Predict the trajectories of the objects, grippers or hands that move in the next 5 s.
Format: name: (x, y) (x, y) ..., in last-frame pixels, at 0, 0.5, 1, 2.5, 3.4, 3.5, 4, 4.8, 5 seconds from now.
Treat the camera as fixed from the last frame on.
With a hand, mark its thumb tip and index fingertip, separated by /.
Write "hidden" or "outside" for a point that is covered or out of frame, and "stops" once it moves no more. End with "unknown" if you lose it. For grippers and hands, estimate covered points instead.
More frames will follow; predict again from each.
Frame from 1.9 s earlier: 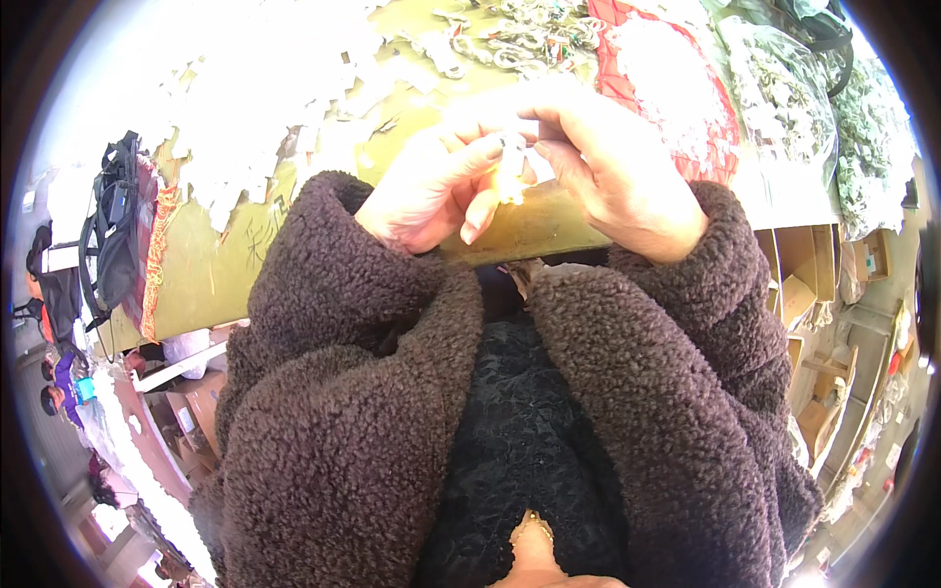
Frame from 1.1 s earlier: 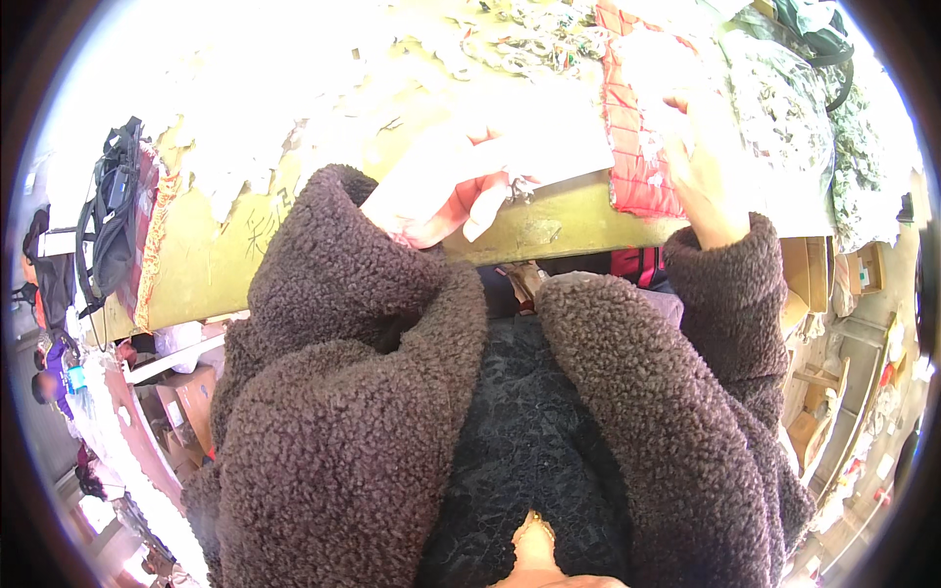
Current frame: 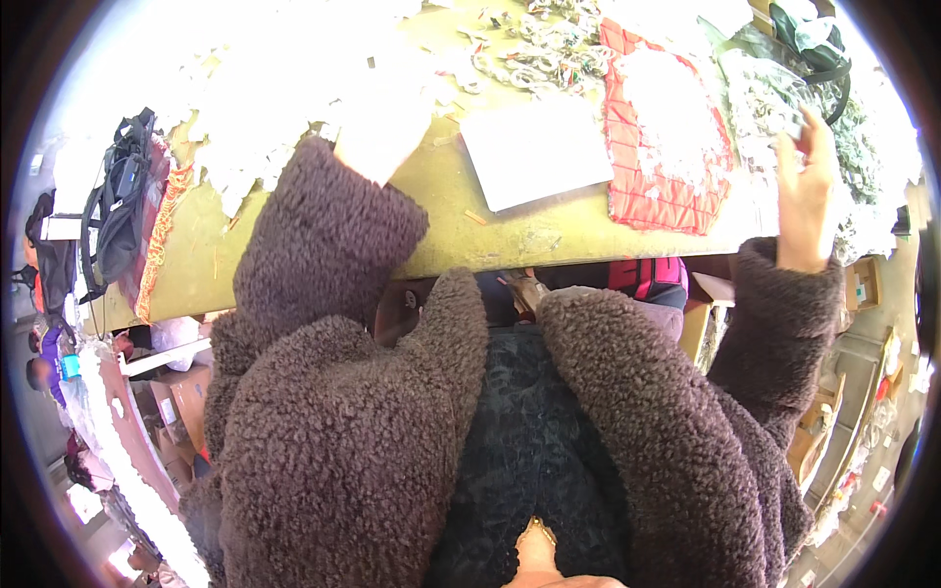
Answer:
small LED wire light with white battery case: hidden hidden hidden (498, 88) (504, 104) (499, 108) (524, 103) (497, 112) (497, 108)
left hand: (437, 91)/(431, 81) (415, 56)/(419, 60) (397, 50)/(409, 45) (478, 94)/(484, 89) (495, 109)/(492, 122) (490, 105)/(488, 120) (473, 81)/(496, 80) (491, 113)/(495, 91) (484, 92)/(496, 89)
right hand: (778, 129)/(795, 102) (488, 55)/(496, 44) (500, 26)/(499, 8) (516, 101)/(495, 73) (539, 114)/(523, 100) (538, 124)/(522, 109) (530, 102)/(526, 91) (510, 122)/(500, 114) (514, 118)/(508, 109)

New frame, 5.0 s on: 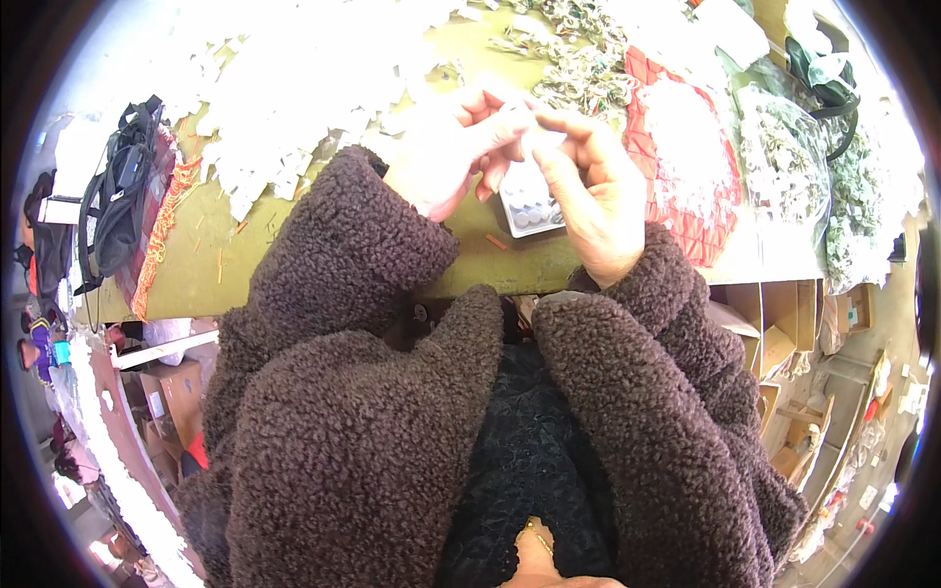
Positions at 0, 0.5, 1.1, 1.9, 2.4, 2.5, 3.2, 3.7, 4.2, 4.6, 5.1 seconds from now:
small LED wire light with white battery case: (529, 135) (533, 143) (533, 145) (528, 148) (543, 154) (546, 157) (495, 153) (492, 166) (528, 151) (533, 162) (504, 139)
left hand: (518, 118)/(528, 115) (520, 123)/(533, 121) (525, 125)/(533, 128) (517, 124)/(532, 127) (531, 135)/(559, 118) (538, 141)/(568, 129) (470, 98)/(491, 92) (489, 110)/(505, 109) (515, 136)/(528, 125) (518, 144)/(535, 132) (480, 109)/(500, 96)
right hand: (546, 148)/(540, 138) (544, 143)/(547, 146) (545, 141)/(546, 140) (542, 150)/(535, 152) (561, 141)/(577, 104) (551, 144)/(571, 101) (576, 172)/(578, 158) (562, 176)/(559, 163) (554, 149)/(547, 126) (548, 143)/(547, 132) (562, 143)/(557, 119)

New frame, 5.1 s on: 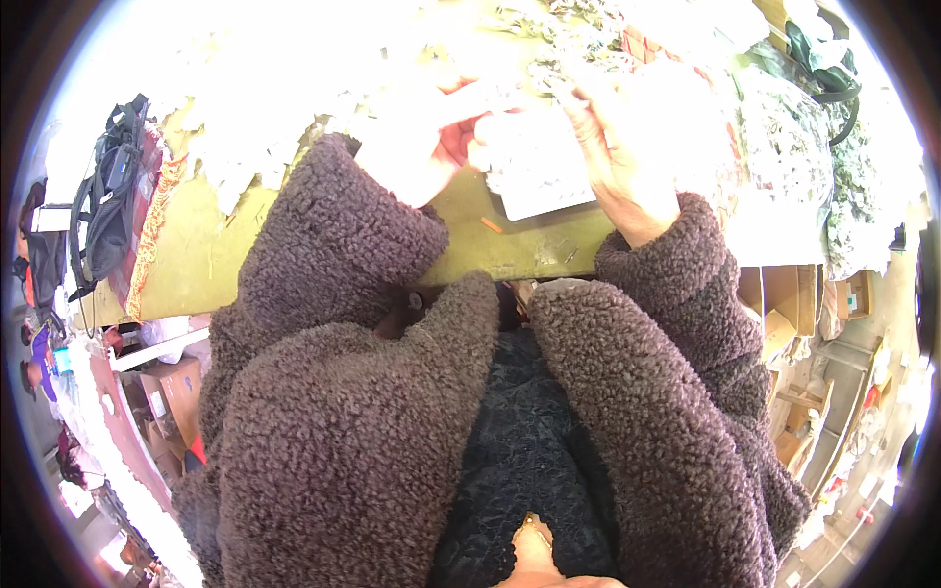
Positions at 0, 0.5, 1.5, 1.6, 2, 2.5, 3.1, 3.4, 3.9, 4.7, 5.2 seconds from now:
small LED wire light with white battery case: (497, 118) (515, 130) (535, 147) (537, 154) (529, 163) (529, 136) (510, 153) (502, 150) (509, 160) (524, 169) (548, 182)
left hand: (471, 87)/(492, 74) (498, 103)/(511, 95) (521, 129)/(537, 124) (529, 140)/(546, 133) (515, 133)/(532, 135) (524, 135)/(530, 109) (492, 126)/(512, 118) (489, 127)/(508, 124) (494, 131)/(516, 127) (512, 145)/(531, 141) (546, 162)/(569, 164)
right hand: (559, 122)/(553, 97) (559, 125)/(555, 112) (558, 115)/(554, 85) (545, 125)/(541, 103) (552, 154)/(536, 125) (545, 159)/(537, 128) (676, 199)/(675, 181) (663, 213)/(662, 199) (707, 181)/(702, 172) (685, 209)/(677, 190) (582, 178)/(566, 136)

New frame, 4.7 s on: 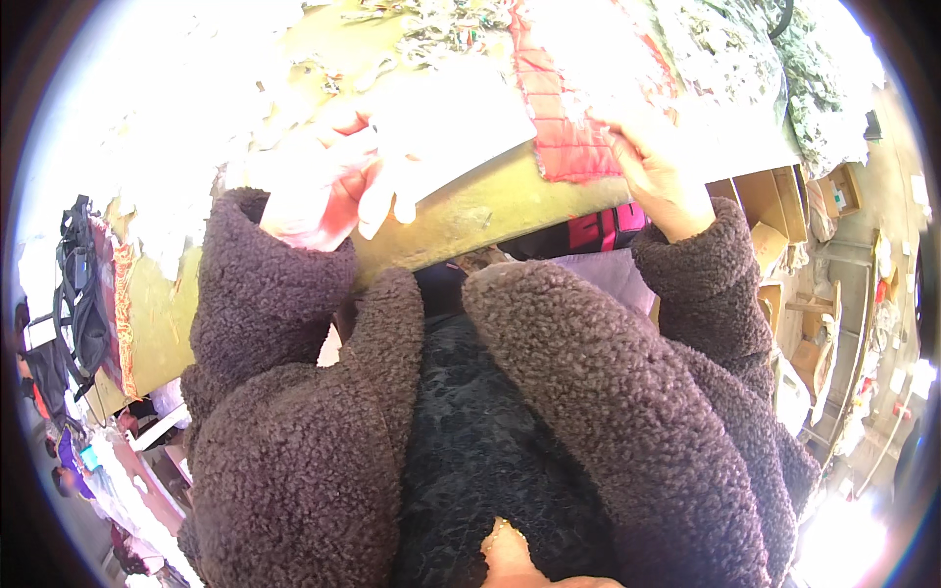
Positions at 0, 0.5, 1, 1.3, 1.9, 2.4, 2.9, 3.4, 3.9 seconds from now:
small LED wire light with white battery case: (394, 153) (419, 158) (420, 172) (427, 174) (601, 39) hidden hidden hidden hidden
small LED wire light with white battery case: hidden hidden hidden hidden hidden hidden (406, 91) (439, 119) (474, 114)
left hand: (369, 135)/(396, 122) (410, 138)/(443, 130) (412, 150)/(438, 147) (413, 151)/(433, 156) (347, 105)/(355, 85) (340, 74)/(341, 69) (398, 88)/(407, 101) (397, 100)/(403, 104) (325, 90)/(322, 89)
right hand: (614, 138)/(597, 120) (453, 141)/(416, 105) (447, 151)/(410, 124) (468, 158)/(447, 150) (588, 69)/(592, 40) (569, 46)/outside (416, 106)/(392, 64) (440, 109)/(417, 91) (464, 94)/(456, 89)

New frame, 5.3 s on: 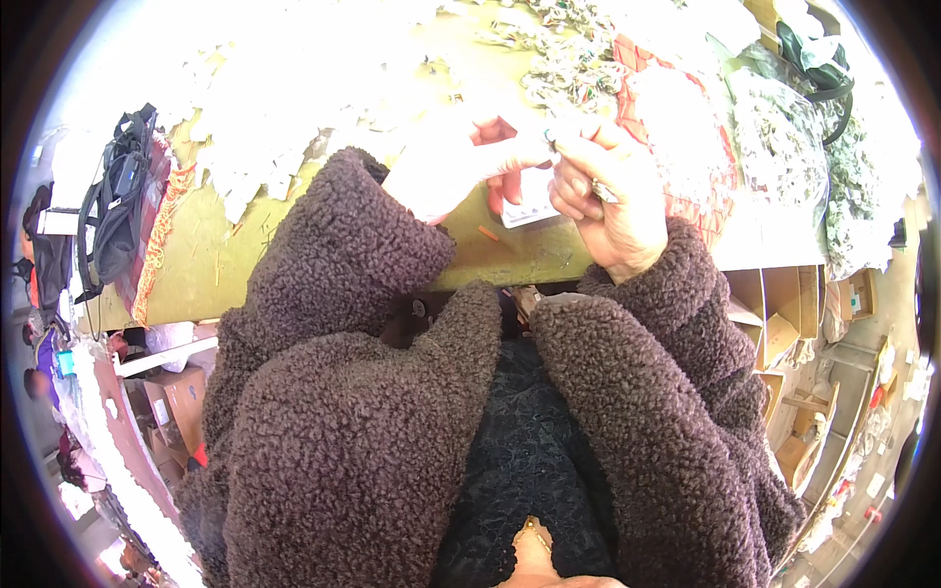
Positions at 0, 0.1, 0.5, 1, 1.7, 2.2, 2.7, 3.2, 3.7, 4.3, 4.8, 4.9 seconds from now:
small LED wire light with white battery case: (566, 154) (561, 155) (533, 150) (530, 157) (482, 133) (480, 138) (483, 130) (516, 150) (514, 153) (473, 112) (519, 149) (519, 153)
left hand: (530, 144)/(531, 145) (534, 147)/(533, 145) (524, 137)/(528, 138) (521, 129)/(524, 155) (446, 85)/(473, 88) (442, 93)/(466, 92) (463, 103)/(473, 90) (499, 131)/(519, 125) (501, 131)/(516, 125) (447, 92)/(467, 84) (500, 137)/(515, 124) (499, 139)/(517, 126)
right hand: (569, 138)/(557, 143) (562, 140)/(549, 143) (540, 160)/(537, 146) (541, 161)/(547, 147) (625, 124)/(616, 109) (565, 152)/(567, 135) (547, 151)/(553, 137) (540, 140)/(527, 127) (521, 140)/(511, 133) (533, 141)/(532, 124) (523, 129)/(524, 115) (521, 135)/(521, 122)

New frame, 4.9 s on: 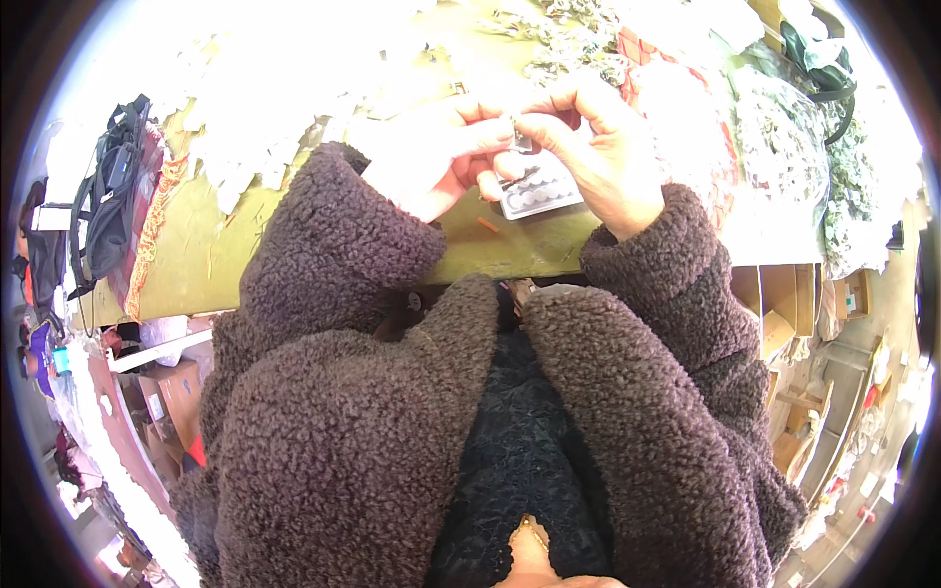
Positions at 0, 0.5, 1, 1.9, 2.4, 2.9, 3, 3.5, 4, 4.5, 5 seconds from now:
small LED wire light with white battery case: (522, 143) (517, 131) (530, 165) (525, 164) (511, 150) (524, 169) (532, 185) (541, 183) (538, 193) (537, 194) (596, 176)
left hand: (502, 128)/(520, 115) (494, 111)/(513, 105) (519, 155)/(537, 159) (517, 152)/(519, 146) (488, 129)/(507, 128) (512, 153)/(533, 156) (521, 155)/(541, 159) (532, 148)/(548, 162) (538, 158)/(550, 169) (535, 164)/(547, 170) (530, 152)/(535, 154)
right hand: (524, 125)/(524, 112) (541, 135)/(535, 117) (548, 143)/(539, 115) (538, 173)/(530, 151) (673, 199)/(674, 180) (681, 191)/(680, 182) (654, 190)/(649, 175) (571, 172)/(563, 152) (566, 180)/(557, 165) (567, 185)/(558, 165) (591, 184)/(592, 145)

